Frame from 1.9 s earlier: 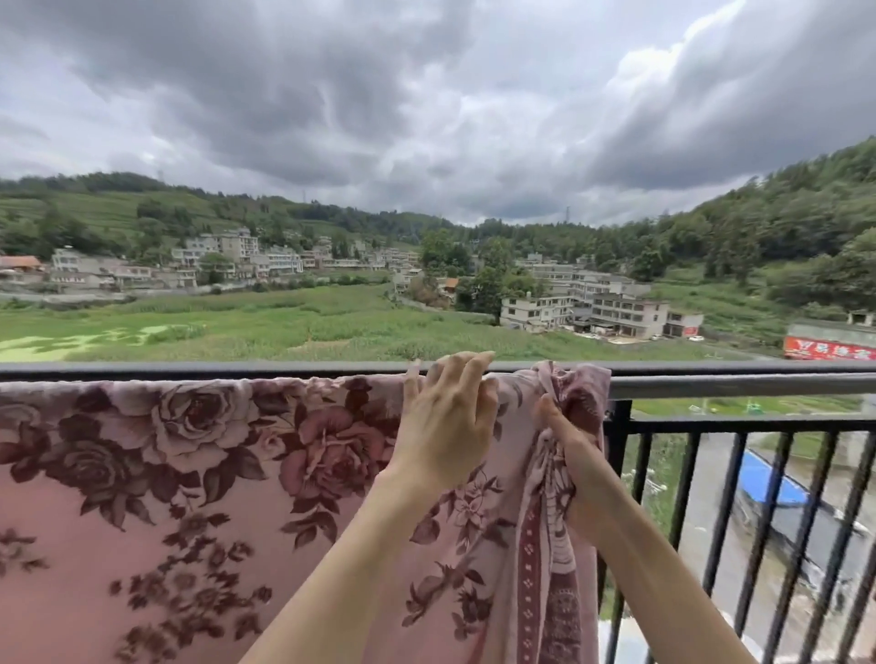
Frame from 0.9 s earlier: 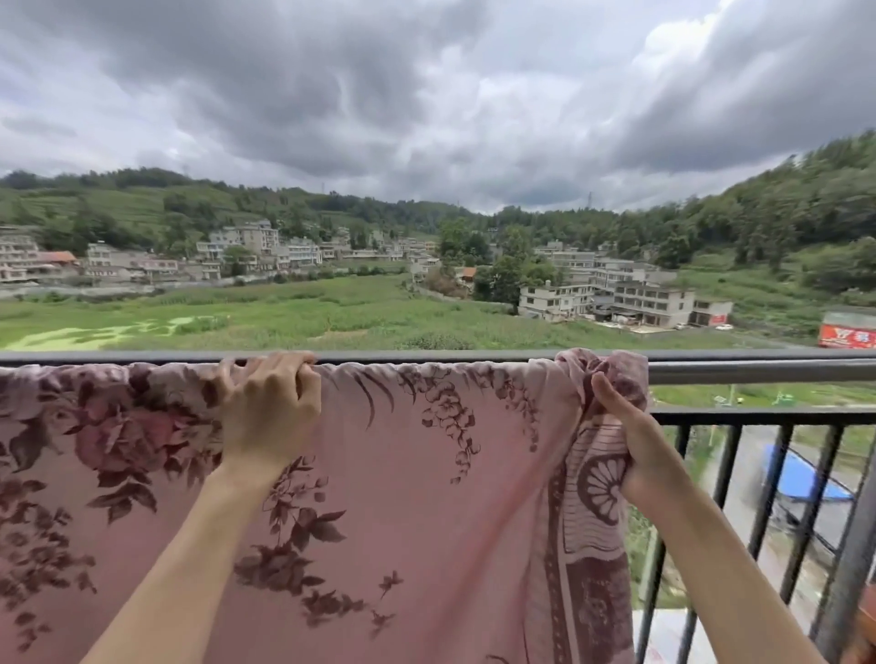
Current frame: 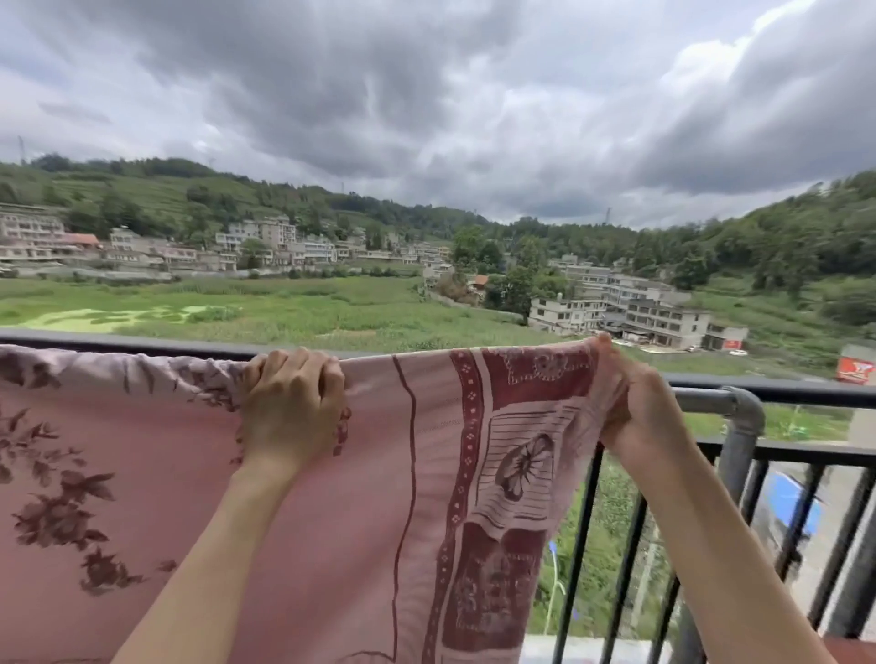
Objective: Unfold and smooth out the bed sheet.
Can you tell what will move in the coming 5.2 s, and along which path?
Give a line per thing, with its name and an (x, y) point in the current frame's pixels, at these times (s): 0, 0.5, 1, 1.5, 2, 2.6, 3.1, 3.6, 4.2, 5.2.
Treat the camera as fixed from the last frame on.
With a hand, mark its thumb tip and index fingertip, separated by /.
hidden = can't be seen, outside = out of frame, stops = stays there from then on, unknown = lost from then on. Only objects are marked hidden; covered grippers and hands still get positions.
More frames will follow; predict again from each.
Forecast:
pink floral bed sheet: (301, 513) (296, 499) (446, 502) (573, 519) (724, 543) (812, 585) (781, 602) (787, 600) (622, 564) (560, 562)
left hand: (330, 363)/(327, 385) (448, 381)/(445, 372) (573, 393)/(543, 376) (612, 396)/(571, 373) (849, 449)/(785, 418) (830, 451)/(806, 435) (785, 516)/(769, 491) (808, 548)/(797, 536) (733, 634)/(731, 629) outside
right hand: (595, 337)/(582, 356) (631, 410)/(575, 407) (720, 378)/(700, 386) (793, 395)/(787, 413) outside/(835, 388) (749, 462)/(740, 476) (733, 494)/(730, 487) (740, 509)/(752, 523) (689, 630)/(654, 580) (709, 646)/outside

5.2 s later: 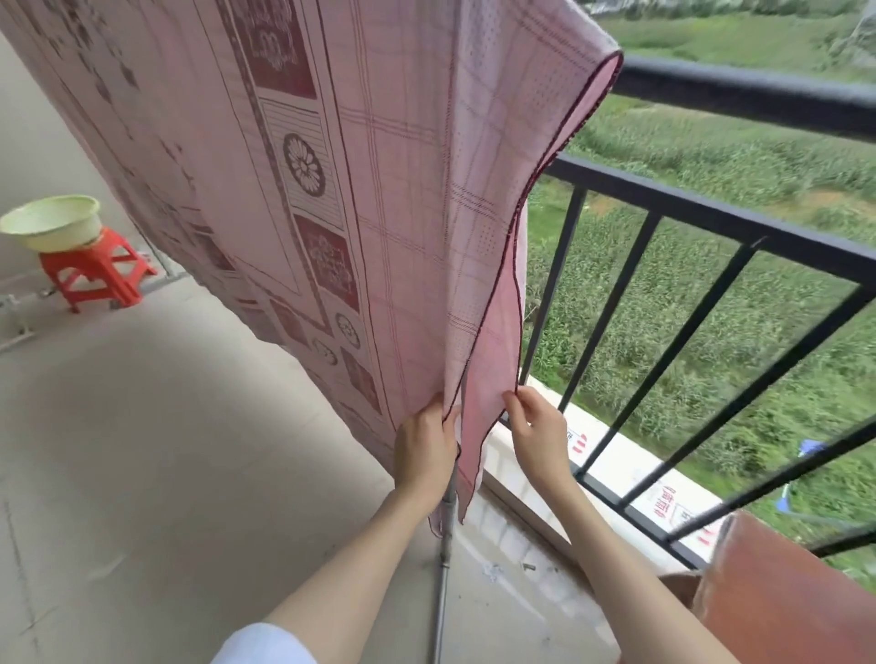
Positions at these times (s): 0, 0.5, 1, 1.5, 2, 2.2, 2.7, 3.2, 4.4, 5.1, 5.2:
pink floral bed sheet: (301, 192) (304, 184) (372, 172) (372, 172) (372, 172) (372, 172) (372, 172) (372, 172) outside (68, 50) (71, 55)
left hand: (453, 400)/(449, 403) (389, 458)/(390, 421) (4, 371)/(28, 350) outside outside outside outside outside outside (55, 98)/(63, 97) (57, 116)/(68, 113)
right hand: (508, 392)/(505, 412) (410, 507)/(420, 504) (85, 352)/(112, 320) outside/(6, 264) outside outside outside outside outside (43, 99)/(69, 103) (34, 95)/(68, 104)

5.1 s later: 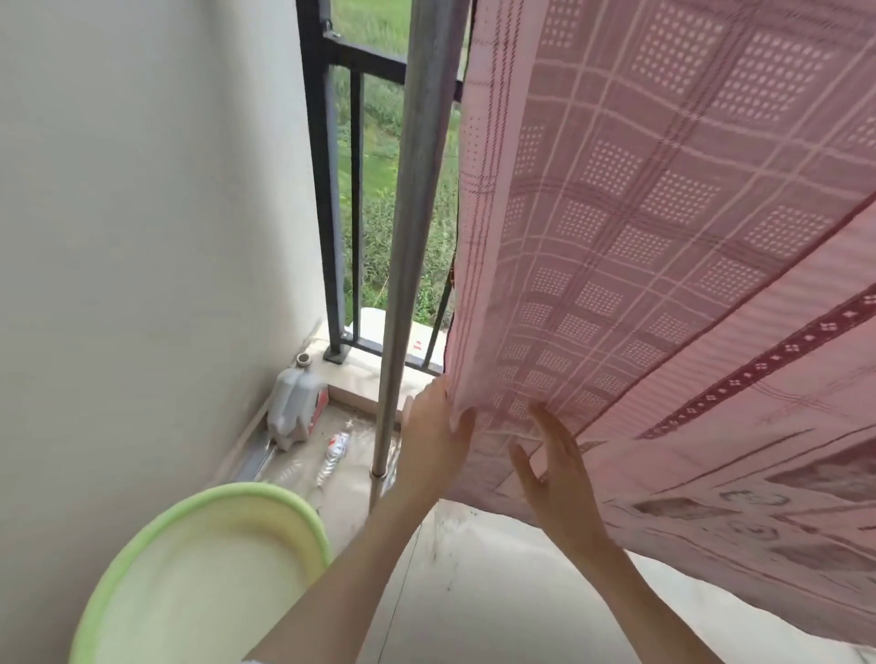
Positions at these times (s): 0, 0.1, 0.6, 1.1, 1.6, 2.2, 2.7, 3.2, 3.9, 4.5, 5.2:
pink floral bed sheet: (671, 274) (658, 287) (617, 325) (597, 369) (593, 364) (530, 423) (528, 396) (532, 395) (522, 398) (503, 461) (509, 427)
left hand: (470, 398)/(458, 375) (484, 450)/(475, 417) (411, 502)/(410, 475) (392, 453)/(394, 460) (367, 508)/(366, 515) (354, 482)/(353, 486) (357, 491)/(354, 496) (389, 494)/(384, 491) (394, 488)/(388, 489) (416, 514)/(412, 519) (429, 452)/(408, 436)
right hand: (510, 441)/(524, 400) (490, 441)/(506, 400) (515, 460)/(512, 469) (545, 495)/(534, 500) (466, 533)/(464, 531) (429, 531)/(423, 513) (409, 509)/(413, 520) (386, 504)/(391, 527) (401, 522)/(400, 504) (433, 547)/(429, 548) (452, 477)/(444, 476)

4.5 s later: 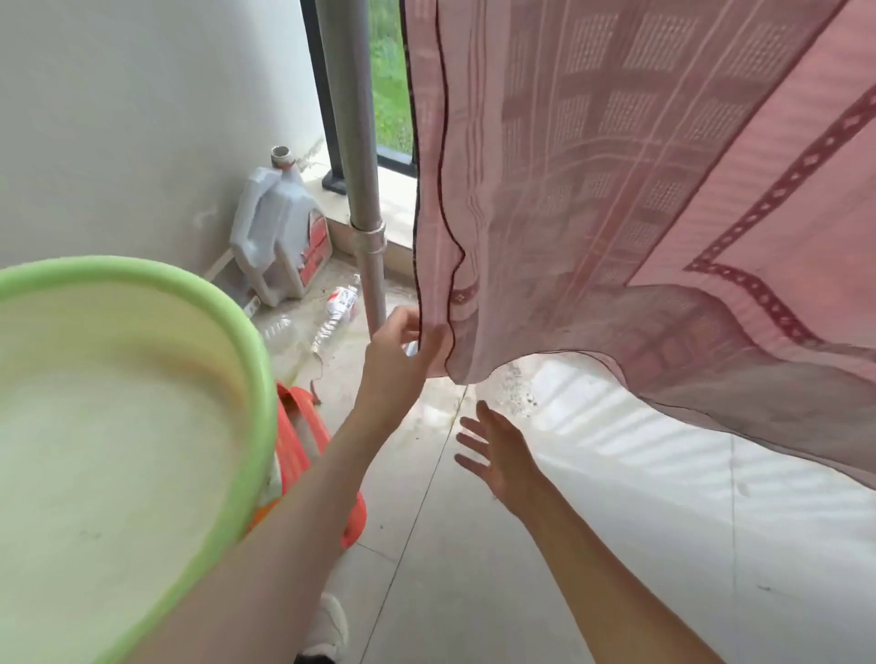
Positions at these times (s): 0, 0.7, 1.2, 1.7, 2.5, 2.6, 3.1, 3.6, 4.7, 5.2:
pink floral bed sheet: (657, 192) (639, 188) (678, 180) (590, 242) (547, 279) (548, 280) (549, 281) (547, 287) (530, 302) (533, 306)
left hand: (444, 321)/(437, 332) (474, 252)/(436, 230) (490, 249)/(484, 257) (444, 332)/(445, 337) (402, 356)/(408, 347) (410, 354)/(422, 355) (421, 376)/(417, 360) (395, 363)/(396, 371) (410, 370)/(414, 362) (385, 354)/(392, 355)
right hand: (474, 402)/(468, 407) (510, 309)/(495, 314) (530, 306)/(520, 305) (464, 357)/(464, 351) (433, 371)/(436, 378) (432, 370)/(429, 375) (430, 376)/(426, 382) (428, 382)/(429, 373) (441, 383)/(439, 373) (443, 394)/(439, 376)

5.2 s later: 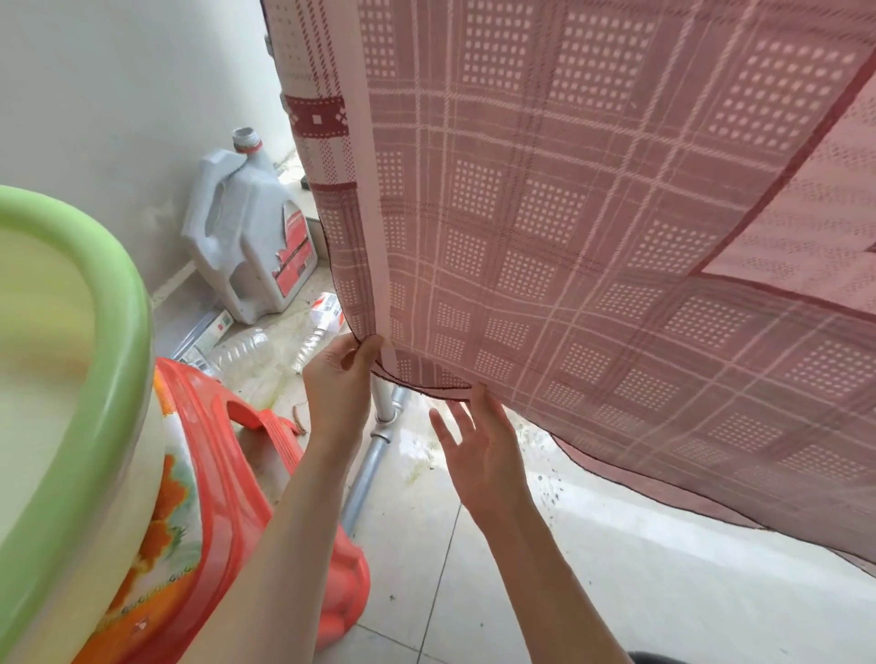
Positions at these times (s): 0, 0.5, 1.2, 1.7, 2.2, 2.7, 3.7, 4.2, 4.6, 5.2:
pink floral bed sheet: (589, 233) (615, 228) (606, 220) (705, 257) (741, 260) (780, 242) outside outside outside outside
left hand: (375, 339)/(385, 337) (369, 346)/(379, 345) (453, 369)/(444, 346) (511, 362)/(511, 356) (519, 361)/(528, 359) (553, 364)/(543, 350) (723, 433)/(724, 427) (677, 415)/(680, 410) (667, 406)/(671, 402) (669, 409)/(679, 399)
right hand: (465, 380)/(456, 363) (570, 407)/(575, 397) (553, 393)/(558, 388) (722, 414)/(679, 386) (796, 434)/(792, 419) (778, 434)/(776, 421) (791, 453)/(785, 439) outside outside outside

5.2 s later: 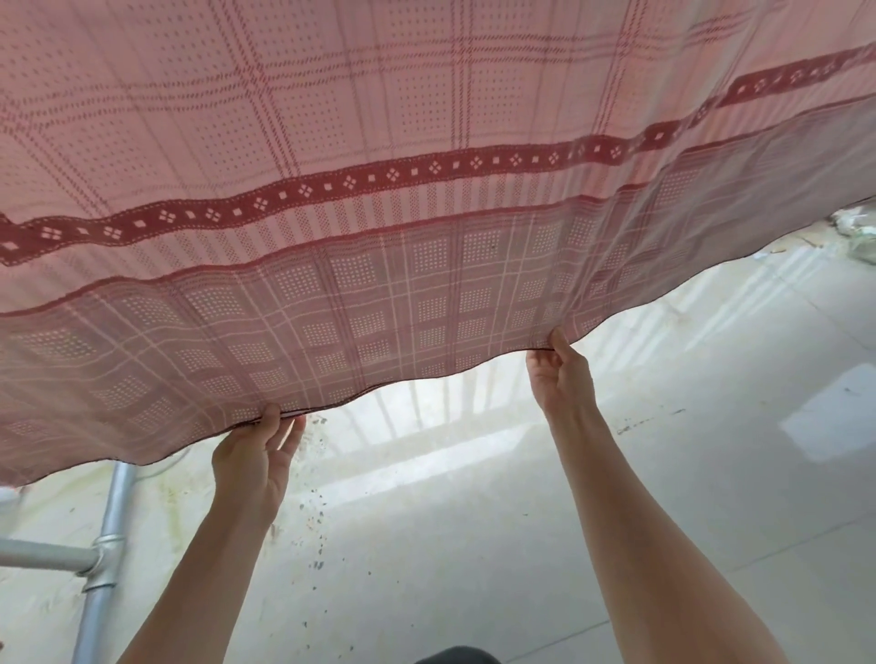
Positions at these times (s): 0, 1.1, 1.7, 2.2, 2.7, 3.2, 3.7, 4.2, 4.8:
pink floral bed sheet: (424, 192) (535, 167) (634, 128) (696, 146) (714, 160) (763, 149) (762, 146) (790, 134) (841, 138)
left hand: (283, 410)/(274, 401) (489, 369)/(485, 360) (505, 327)/(507, 321) (610, 310)/(603, 298) (592, 324)/(588, 315) (640, 312)/(645, 302) (647, 311)/(646, 303) (639, 306)/(638, 298) (808, 280)/(809, 277)
right hand: (543, 328)/(545, 321) (638, 306)/(632, 298) (753, 254)/(740, 248) (728, 271)/(718, 265) (702, 315)/(725, 327) (831, 264)/(815, 254) (828, 268)/(831, 259) (840, 264)/(846, 251) outside/(871, 253)

